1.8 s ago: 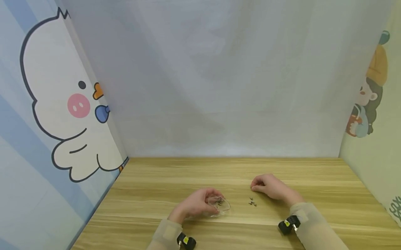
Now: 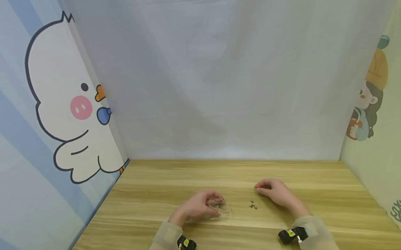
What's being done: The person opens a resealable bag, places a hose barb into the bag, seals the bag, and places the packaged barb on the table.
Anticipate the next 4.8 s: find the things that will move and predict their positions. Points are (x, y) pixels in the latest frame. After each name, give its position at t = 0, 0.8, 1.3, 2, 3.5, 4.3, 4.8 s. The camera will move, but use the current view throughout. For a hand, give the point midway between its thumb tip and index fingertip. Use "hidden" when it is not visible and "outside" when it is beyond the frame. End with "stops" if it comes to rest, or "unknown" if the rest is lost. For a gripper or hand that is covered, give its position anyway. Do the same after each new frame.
small dark screw: (255, 189) (251, 191) (244, 192) (238, 197) (225, 206) hidden hidden
right hand: (250, 185) (246, 187) (239, 189) (234, 193) (222, 203) (223, 202) (229, 196)

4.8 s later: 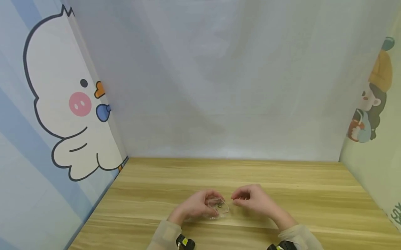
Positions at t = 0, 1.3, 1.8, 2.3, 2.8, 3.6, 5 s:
right hand: (228, 196) (243, 195) (249, 203) (249, 204) (248, 205) (250, 205) (250, 208)

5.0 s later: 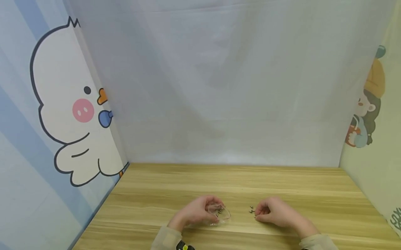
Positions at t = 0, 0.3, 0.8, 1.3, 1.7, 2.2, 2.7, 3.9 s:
small dark screw: (256, 217) (255, 216) (255, 215) (256, 214) (255, 214) (255, 214) (248, 215) (235, 215)
right hand: (250, 213) (251, 212) (251, 212) (251, 211) (250, 210) (250, 210) (243, 212) (231, 212)

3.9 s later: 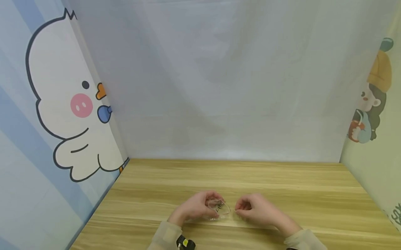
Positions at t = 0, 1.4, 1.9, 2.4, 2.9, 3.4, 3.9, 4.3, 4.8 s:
small dark screw: (235, 210) (224, 207) (224, 207) (224, 207) hidden hidden hidden hidden hidden
right hand: (232, 207) (222, 204) (221, 204) (221, 203) (222, 202) (225, 199) (228, 195) (231, 193) (234, 191)

